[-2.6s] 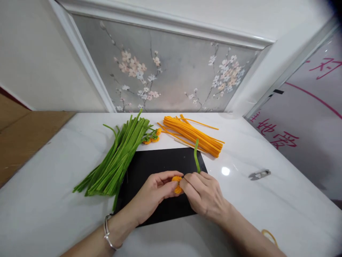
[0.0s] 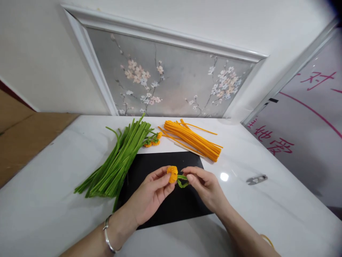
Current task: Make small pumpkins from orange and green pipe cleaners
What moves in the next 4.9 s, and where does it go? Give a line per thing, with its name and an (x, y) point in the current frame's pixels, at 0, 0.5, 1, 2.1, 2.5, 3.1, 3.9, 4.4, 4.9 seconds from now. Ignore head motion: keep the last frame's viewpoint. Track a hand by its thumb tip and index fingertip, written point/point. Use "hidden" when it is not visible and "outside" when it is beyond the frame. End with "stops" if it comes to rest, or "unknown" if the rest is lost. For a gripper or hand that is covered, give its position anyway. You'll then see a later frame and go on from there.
orange pipe cleaner pumpkin with long green stem: (173, 175) (177, 178) (178, 180) (179, 178) (177, 177) (178, 180) (180, 181) (181, 186) (181, 185)
left hand: (173, 176)/(172, 169) (176, 179)/(175, 172) (179, 179)/(179, 178) (177, 174)/(179, 171) (181, 181)/(183, 172) (180, 183)/(186, 174) (180, 181)/(184, 181) (182, 183)/(187, 177) (181, 182)/(187, 177)
right hand: (189, 175)/(183, 174) (187, 174)/(186, 182) (182, 181)/(181, 179) (182, 177)/(180, 171) (181, 178)/(182, 175) (182, 181)/(183, 174) (186, 179)/(184, 175) (190, 180)/(181, 183) (190, 178)/(183, 181)

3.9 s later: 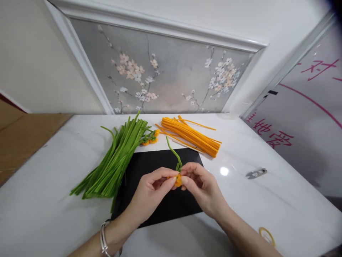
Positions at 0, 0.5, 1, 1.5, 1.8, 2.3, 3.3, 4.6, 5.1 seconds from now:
orange pipe cleaner pumpkin with long green stem: (178, 180) (179, 184) (178, 184) (178, 180) (180, 179) (180, 178) (171, 169) (172, 182) (170, 179)
left hand: (177, 180)/(181, 179) (179, 181)/(185, 174) (178, 180)/(184, 175) (177, 188)/(186, 170) (178, 187)/(174, 162) (180, 183)/(179, 174) (169, 174)/(169, 162) (176, 177)/(175, 183) (167, 167)/(174, 168)
right hand: (183, 178)/(181, 173) (188, 178)/(179, 181) (188, 176)/(181, 180) (184, 181)/(179, 177) (180, 190)/(177, 171) (178, 185)/(178, 176) (186, 174)/(182, 173) (184, 180)/(179, 181) (182, 180)/(181, 184)

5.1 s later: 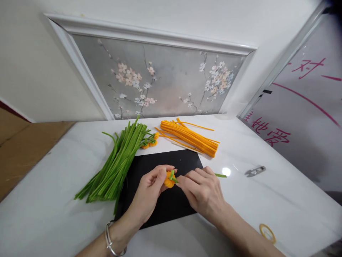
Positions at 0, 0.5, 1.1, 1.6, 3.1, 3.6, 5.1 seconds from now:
left hand: (166, 168)/(173, 169) (177, 184)/(179, 174) (178, 182)/(177, 179) (174, 180)/(177, 180) (174, 179)/(175, 188) (176, 186)/(178, 185) (173, 180)/(176, 182)
right hand: (182, 180)/(181, 184) (179, 182)/(178, 182) (183, 180)/(178, 180) (182, 180)/(181, 190) (182, 183)/(173, 182) (183, 178)/(175, 181) (182, 176)/(176, 178)

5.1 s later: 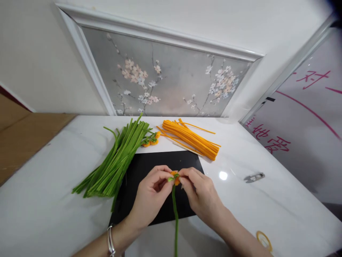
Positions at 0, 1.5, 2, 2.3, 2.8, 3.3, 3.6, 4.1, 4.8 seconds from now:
orange pipe cleaner pumpkin with long green stem: (175, 178) (173, 176) (174, 183) (176, 182) (177, 179) (177, 181) (176, 185) (175, 185) (173, 186)
left hand: (173, 180)/(176, 182) (174, 176)/(175, 170) (175, 176)/(179, 170) (174, 178)/(180, 173) (176, 181)/(173, 180) (176, 180)/(178, 181) (179, 189)/(182, 181) (178, 188)/(181, 184) (175, 187)/(178, 183)
right hand: (182, 177)/(177, 179) (179, 186)/(171, 179) (185, 184)/(175, 185) (182, 184)/(175, 186) (188, 183)/(181, 186) (191, 180)/(178, 182) (184, 185)/(177, 189) (185, 184)/(179, 188) (180, 181)/(180, 187)

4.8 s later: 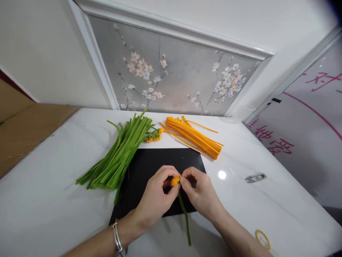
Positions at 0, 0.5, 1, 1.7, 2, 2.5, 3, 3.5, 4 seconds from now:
left hand: (178, 182)/(181, 179) (183, 177)/(181, 172) (179, 173)/(180, 170) (179, 178)/(186, 172) (179, 178)/(185, 174) (179, 175)/(178, 174) (178, 177)/(177, 181) (176, 180)/(182, 183) (175, 172)/(177, 175)
right hand: (183, 177)/(183, 183) (187, 185)/(182, 183) (188, 182)/(191, 185) (196, 175)/(187, 176) (196, 175)/(187, 176) (196, 183)/(186, 177) (189, 182)/(183, 178) (188, 183)/(189, 197) (183, 181)/(181, 177)

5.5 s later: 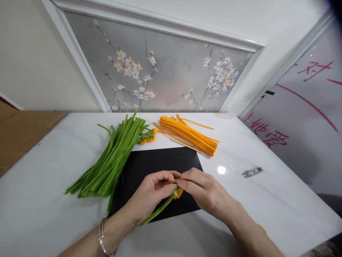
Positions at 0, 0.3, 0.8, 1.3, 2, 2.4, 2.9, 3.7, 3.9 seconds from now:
orange pipe cleaner pumpkin with long green stem: (178, 191) (178, 193) (178, 192) (174, 183) (173, 182) (175, 182) (175, 184) (177, 188) (175, 185)
left hand: (178, 186)/(175, 186) (180, 195)/(175, 191) (180, 196)/(176, 193) (178, 191)/(177, 187) (176, 187)/(176, 189) (178, 183)/(175, 179) (178, 184)/(175, 179) (175, 176)/(179, 176) (175, 180)/(178, 176)
right hand: (185, 186)/(175, 188) (183, 189)/(176, 193) (186, 186)/(178, 192) (181, 183)/(179, 190) (181, 183)/(180, 191) (188, 173)/(185, 181) (180, 180)/(178, 186) (184, 181)/(183, 184) (183, 185)/(180, 184)

